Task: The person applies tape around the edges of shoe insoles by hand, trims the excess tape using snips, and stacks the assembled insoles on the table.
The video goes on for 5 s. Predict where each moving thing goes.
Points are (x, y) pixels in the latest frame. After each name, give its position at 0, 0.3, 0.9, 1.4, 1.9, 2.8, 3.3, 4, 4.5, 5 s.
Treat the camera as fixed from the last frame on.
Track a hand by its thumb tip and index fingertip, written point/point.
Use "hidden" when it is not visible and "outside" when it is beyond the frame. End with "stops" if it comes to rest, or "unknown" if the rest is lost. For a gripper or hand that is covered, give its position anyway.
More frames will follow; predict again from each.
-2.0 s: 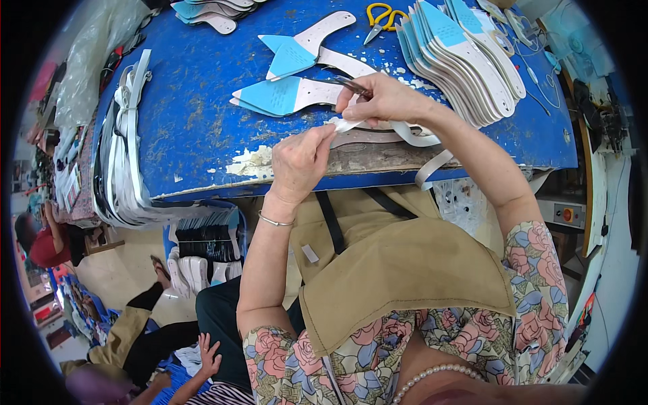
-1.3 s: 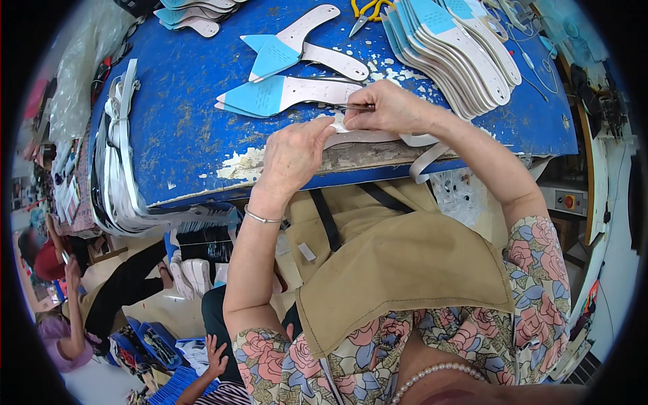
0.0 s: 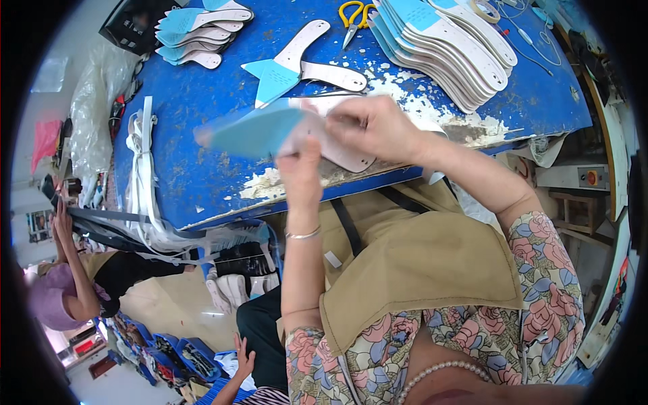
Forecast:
pink insole with blue toe: (289, 132) (301, 139) (286, 148) (268, 185) (356, 169) (362, 222) (352, 224) (341, 226) (329, 203) (318, 210)
small dark thread snips: (346, 119) (361, 130) (390, 138) (405, 166) (422, 99) (442, 143) (371, 182) (366, 224) (371, 210) (383, 179)
white tape strip: (430, 127) (426, 133) (430, 144) (353, 184) (431, 167) (341, 159) (435, 187) (431, 185) (426, 186) (359, 205)
left hand: (308, 133)/(300, 110) (333, 121)/(328, 118) (307, 128)/(333, 132) (262, 157)/(282, 168) (364, 199)/(374, 167) (344, 197)/(343, 186) (329, 187)/(323, 175) (324, 186)/(328, 190) (340, 200)/(332, 177) (336, 202)/(340, 197)
right hand: (336, 126)/(333, 118) (345, 142)/(359, 137) (376, 151)/(372, 140) (382, 190)/(381, 191) (400, 117)/(389, 115) (411, 177)/(408, 172) (351, 204)/(357, 202) (364, 219)/(360, 212) (358, 216)/(359, 205) (369, 204)/(369, 203)

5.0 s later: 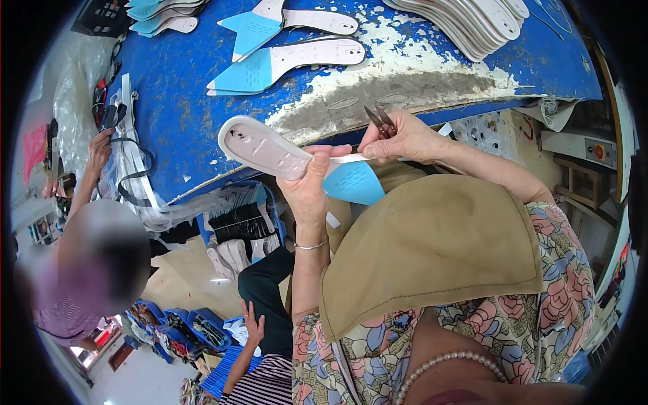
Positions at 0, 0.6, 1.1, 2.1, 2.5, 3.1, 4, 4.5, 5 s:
pink insole with blue toe: (299, 164) (321, 119) (238, 109) (291, 158) (275, 155) (297, 154) (312, 160) (336, 177) (331, 187)
small dark thread snips: (382, 123) (371, 158) outside (325, 115) (350, 85) (352, 150) (342, 141) (333, 133) (323, 152)
white tape strip: (354, 158) (370, 127) outside (364, 16) (377, 20) stops
left hand: (321, 152)/(327, 146) (298, 199)/(296, 192) (132, 207)/(143, 186) (256, 135)/(265, 127) (241, 139)/(251, 134) (296, 138)/(310, 143) (273, 176)/(319, 147) (272, 169)/(280, 113) (258, 166)/(285, 136)
right hand: (365, 154)/(366, 154) (354, 184)/(355, 177) outside (318, 124)/(314, 120) (352, 73)/(339, 83) (331, 164)/(365, 163) (359, 151)/(372, 156) (314, 146)/(315, 131) (309, 173)/(305, 161)

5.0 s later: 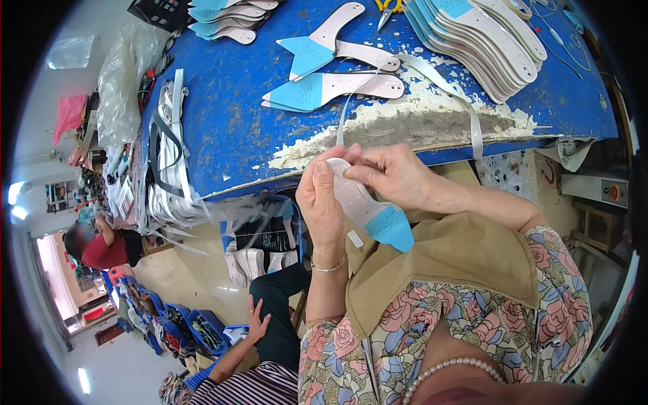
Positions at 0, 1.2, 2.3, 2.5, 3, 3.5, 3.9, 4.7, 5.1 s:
pink insole with blue toe: (362, 202) (340, 180) (412, 59) (473, 21) (480, 16) stops
pink insole with blue toe: (323, 38) (323, 38) (323, 38) (323, 38) (323, 38) (323, 38) (323, 38) (331, 26) (317, 14)
small dark thread snips: (364, 164) (390, 153) (482, 139) (504, 148) (522, 105) (518, 166) (484, 114) (464, 72) (484, 72)
white tape strip: (413, 62) (413, 62) (413, 62) (413, 62) (457, 76) (420, 128) (438, 151) (451, 153) (459, 151)
left hand: (321, 163)/(341, 147) (265, 146)/(295, 130) (503, 54)/(505, 31) (552, 47)/(577, 42) (468, 40)/(463, 37) (397, 55)/(407, 55) (472, 150)/(474, 157) (357, 13)/outside outside
right hand: (353, 176)/(350, 169) (378, 181)/(379, 175) (476, 142)/(468, 142) (500, 148)/(493, 152) (521, 107)/(524, 100) (516, 183)/(514, 182) (479, 121)/(460, 131) (446, 86)/(433, 72) (468, 86)/(461, 80)

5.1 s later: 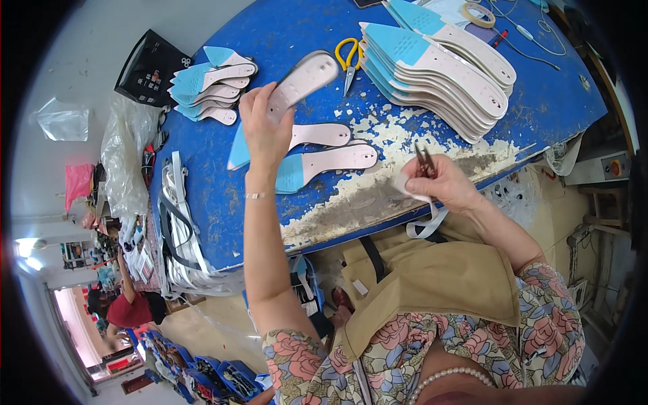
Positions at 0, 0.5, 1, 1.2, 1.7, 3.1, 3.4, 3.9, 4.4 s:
pink insole with blue toe: (278, 99) (318, 186) (316, 177) (246, 148) (310, 223) (337, 208) (348, 209) (347, 207) (315, 147)
pink insole with blue toe: (281, 95) (318, 189) (307, 183) stops
small dark thread snips: (425, 162) (407, 185) (365, 221) (344, 239) hidden (305, 233) (298, 216) (315, 227) hidden
white tape strip: (425, 221) (426, 223) (420, 226) (412, 227) (415, 220) (430, 205) (402, 193) (420, 204) (409, 186)
left hand: (291, 110)/(276, 86) (350, 207)/(340, 177) (311, 235)/(285, 212) (188, 236)/(195, 220) (277, 312)/(253, 286) (300, 255)/(269, 236) (300, 250)/(286, 244) (299, 246)/(293, 242) (254, 274)/(238, 255)
right hand: (409, 187)/(403, 178) (402, 193)/(390, 181) (368, 225)/(342, 208) (356, 236)/(317, 220) (326, 215)/(324, 214) (305, 241)/(306, 235) (301, 234)/(306, 229) (321, 237)/(321, 227) (270, 230)/(273, 228)

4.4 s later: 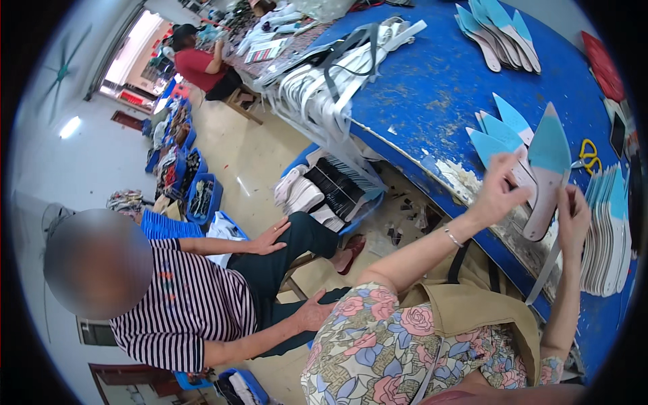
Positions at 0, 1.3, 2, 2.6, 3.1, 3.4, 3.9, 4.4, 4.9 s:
pink insole with blue toe: (547, 174) (551, 217) (564, 267) (557, 262) (543, 263) (543, 267) (531, 261) (521, 256) (519, 209)
small dark thread snips: hidden (559, 270) (586, 267) (583, 276) (545, 273) (534, 285) (544, 282) (539, 282) (539, 259)
white tape strip: (547, 265) (532, 310) (525, 231) (515, 230) (536, 305) (535, 305) (534, 307) (530, 307) (590, 202)
left hand: (527, 195)/(521, 166) (559, 197)/(558, 210) (562, 261)/(561, 252) (567, 245)/(560, 243) (558, 248)/(554, 245) (557, 245)/(549, 243) (540, 270)/(540, 265) (531, 264)/(528, 263) (530, 195)/(528, 194)
right hand: (560, 191)/(558, 192) (550, 266)/(546, 269) (584, 266)/(583, 260) (575, 270)/(575, 266) (541, 270)/(544, 267) (534, 279)/(540, 275) (536, 280)/(534, 275) (529, 285)/(527, 289) (613, 207)/(609, 209)

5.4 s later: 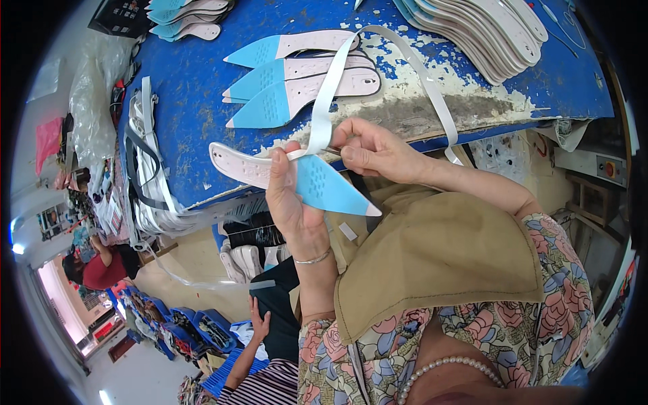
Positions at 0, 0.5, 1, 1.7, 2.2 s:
pink insole with blue toe: (289, 177) (292, 169) (332, 163) (350, 184) (355, 192)
small dark thread snips: (336, 151) (365, 112) (378, 160) (421, 192) (411, 169)
white tape strip: (370, 29) (384, 33) stops
left hand: (274, 154)/(282, 149) (284, 148)/(299, 143) (340, 153)/(353, 157) (267, 157)/(277, 136) (296, 161)/(309, 140)
right hand: (344, 152)/(338, 148) (367, 112)/(353, 112) (363, 173)/(397, 166) (392, 194)/(407, 186) (393, 184)/(390, 187)

